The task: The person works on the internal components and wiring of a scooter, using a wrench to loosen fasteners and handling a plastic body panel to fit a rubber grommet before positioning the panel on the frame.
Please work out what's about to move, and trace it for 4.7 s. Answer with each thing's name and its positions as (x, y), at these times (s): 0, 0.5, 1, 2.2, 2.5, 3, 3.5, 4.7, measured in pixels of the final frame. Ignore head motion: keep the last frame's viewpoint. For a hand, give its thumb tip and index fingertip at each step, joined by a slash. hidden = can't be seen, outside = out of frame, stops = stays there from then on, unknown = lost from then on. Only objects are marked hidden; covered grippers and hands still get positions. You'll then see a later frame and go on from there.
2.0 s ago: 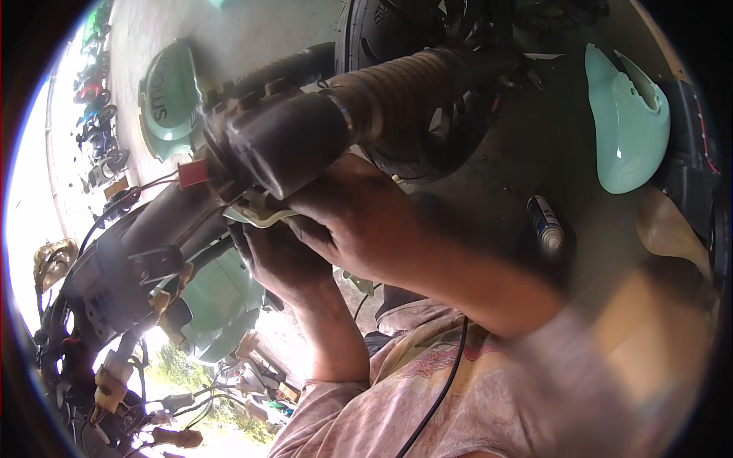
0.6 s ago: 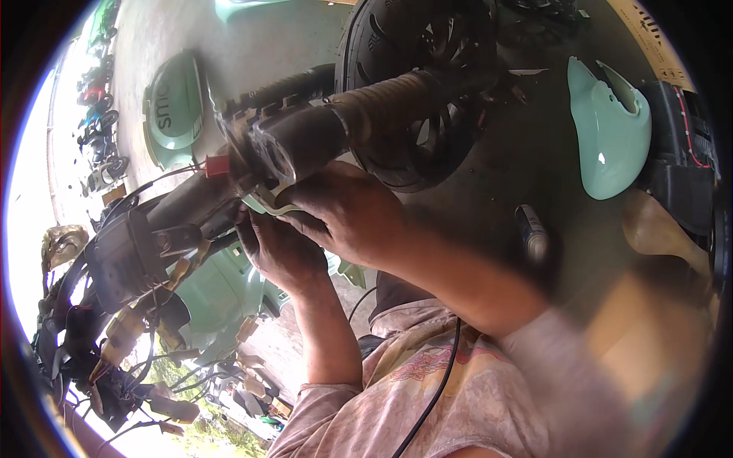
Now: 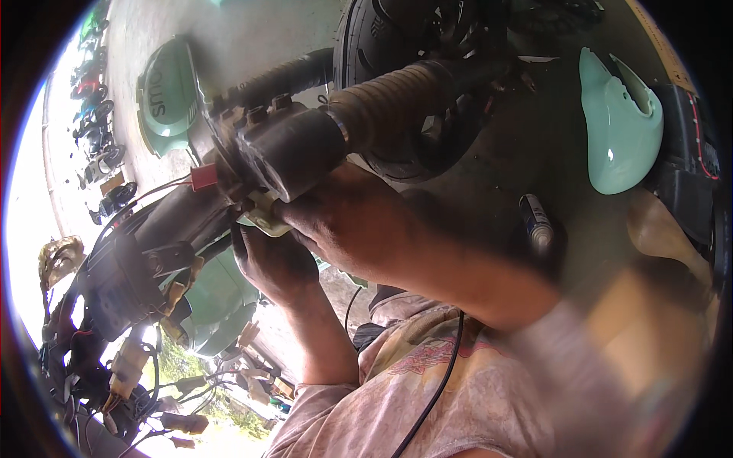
mint green plastic inner fender panel: (265, 215) (263, 212) (270, 213) (291, 197) (296, 177) (304, 206) stops
left hand: (245, 214)/(250, 192) (260, 210)/(249, 191) (258, 202)/(245, 191) (262, 190)/(266, 176) (263, 173)/(268, 161) (317, 257)/(314, 241) (366, 243)/(366, 238) (292, 294)/(282, 280)
right hand: (285, 215)/(287, 203) (285, 210)/(287, 199) (296, 216)/(293, 209) (306, 205)/(299, 177) (304, 189)/(306, 160) (395, 193)/(418, 149) (537, 276)/(553, 262) (540, 225)/(548, 223)

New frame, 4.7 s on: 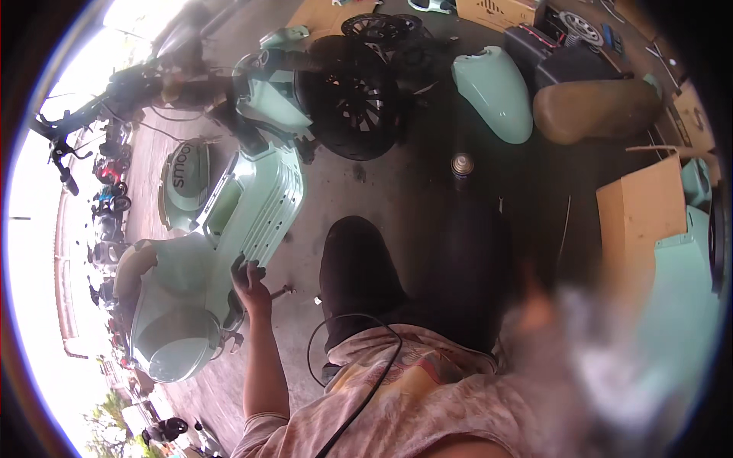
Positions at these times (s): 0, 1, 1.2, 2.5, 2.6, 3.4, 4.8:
dark T-handle socket wrench: hidden (163, 148) (194, 123) (216, 99) (216, 99) (216, 97) (208, 109)
left hand: (251, 256)/(245, 248) (126, 172)/(129, 164) (123, 157)/(126, 144) (155, 127)/(153, 128) (154, 128)/(152, 129) (155, 122)/(154, 119) (164, 126)/(168, 121)
right hand: (512, 254)/(519, 250) (211, 148)/(216, 134) (231, 109)/(227, 92) (259, 90)/(255, 70) (259, 89)/(255, 69) (262, 89)/(252, 78) (262, 95)/(258, 81)

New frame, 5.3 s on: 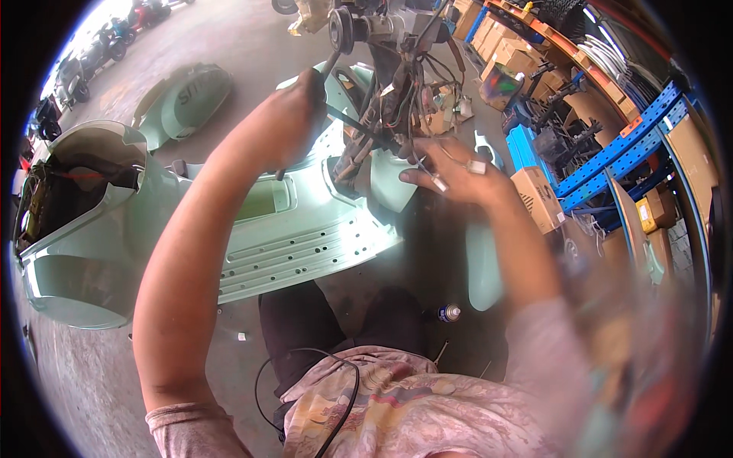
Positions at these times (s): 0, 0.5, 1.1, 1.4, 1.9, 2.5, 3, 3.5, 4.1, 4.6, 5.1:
dark T-handle socket wrench: (341, 117) (339, 113) (344, 117) (376, 78) (375, 76) (324, 94) (332, 97) (331, 112) (326, 111) (405, 119) (396, 112)
left hand: (314, 94)/(312, 96) (334, 82)/(314, 82) (338, 98)/(321, 98) (365, 86)/(356, 71) (312, 46)/(306, 37) (328, 20)/(335, 36) (328, 57)/(321, 51) (324, 70)/(322, 58) (322, 65)/(319, 64) (409, 87)/(392, 88) (384, 126)/(364, 106)
right hand: (403, 173)/(407, 150) (431, 173)/(428, 159) (406, 136)/(405, 119) (394, 71)/(398, 67) (427, 48)/(430, 56) (319, 124)/(333, 114) (405, 122)/(413, 118) (374, 27)/(364, 22) (352, 17)/(357, 11) (360, 17)/(365, 17) (422, 24)/(443, 6)

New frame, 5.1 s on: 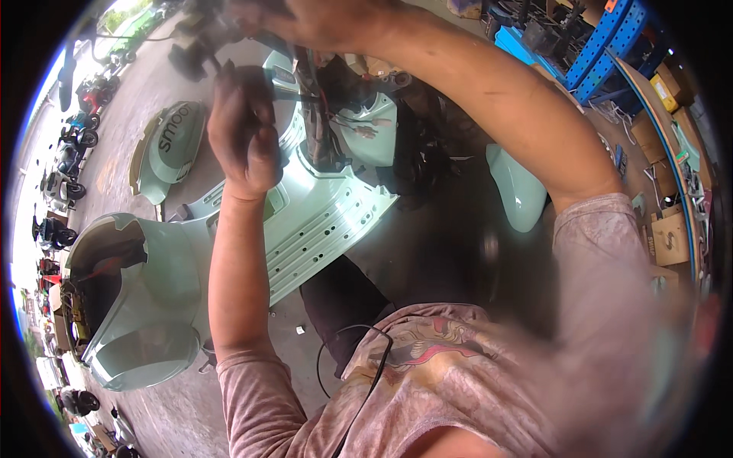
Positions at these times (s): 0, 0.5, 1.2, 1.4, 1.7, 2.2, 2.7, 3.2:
dark T-handle socket wrench: (286, 95) (248, 98) (229, 149) (185, 186) (176, 213) (266, 137) (280, 154) (304, 172)
left hand: (269, 123)/(260, 106) (234, 109)/(207, 82) (157, 169)/(137, 133) (132, 199)/(114, 159) (119, 228)/(111, 204) (213, 153)/(213, 151) (258, 131)/(280, 111) (290, 130)/(273, 140)
right hand: (249, 1)/outside (425, 115)/(427, 111) (374, 127)/(370, 125) (379, 128)/(375, 121) (378, 134)/(375, 126) (377, 121)/(375, 117) (385, 119)/(396, 106) (387, 151)/(386, 126)

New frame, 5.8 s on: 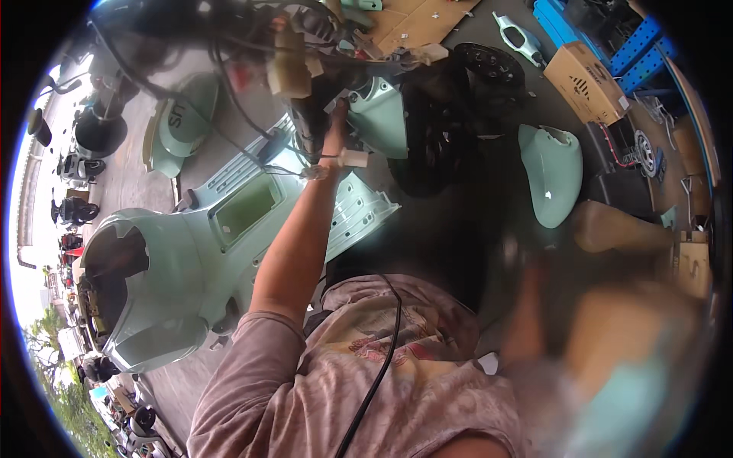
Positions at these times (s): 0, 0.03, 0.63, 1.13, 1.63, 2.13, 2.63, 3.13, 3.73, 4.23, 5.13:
mint green plastic inner fender panel: (380, 118) (378, 121) (386, 121) (380, 115) (379, 117) (379, 114) (380, 123) (369, 133) (379, 123) (356, 138) (379, 124)
small silver ring wrench: hidden hidden (410, 127) (389, 143) (424, 123) (428, 144) (381, 165) (366, 181) (370, 174) stops
left hand: (333, 103)/(355, 105) (335, 103)/(356, 106) (363, 102)/(363, 95) (344, 97)/(372, 99) (348, 111)/(351, 110) (387, 138)/(329, 106) (311, 128)/(306, 118) (299, 126)/(317, 120) (332, 134)/(332, 115) (254, 121)/(284, 106) unknown
right hand: (534, 253)/(540, 249) (534, 246)/(539, 241) (415, 143)/(417, 134) (397, 163)/(399, 153) (414, 140)/(406, 144) (427, 160)/(423, 159) (387, 180)/(390, 166) (376, 195)/(375, 180) (380, 188)/(379, 175) (382, 190)/(383, 176) (379, 182)/(379, 173)

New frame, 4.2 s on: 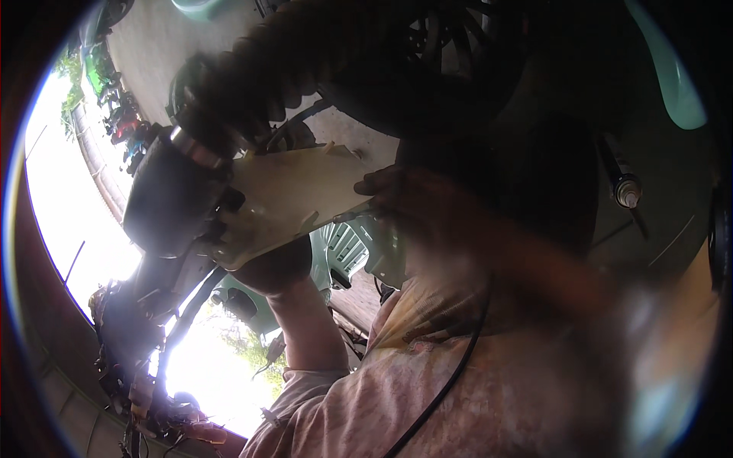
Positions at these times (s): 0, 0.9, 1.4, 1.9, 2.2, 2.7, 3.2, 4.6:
mint green plastic inner fender panel: (292, 200) (287, 196) (284, 196) (285, 195) (285, 194) (287, 202) (284, 192) (304, 153)
small silver ring wrench: (354, 212) (353, 194) (355, 197) (352, 207) (351, 207) (349, 224) (293, 176) hidden
right hand: (379, 226)/(372, 204) (374, 206)/(369, 189) (377, 210)/(368, 193) (375, 221)/(366, 203) (376, 220)/(367, 200) (378, 234)/(370, 214) (354, 195)/(347, 171) (306, 154)/(292, 123)

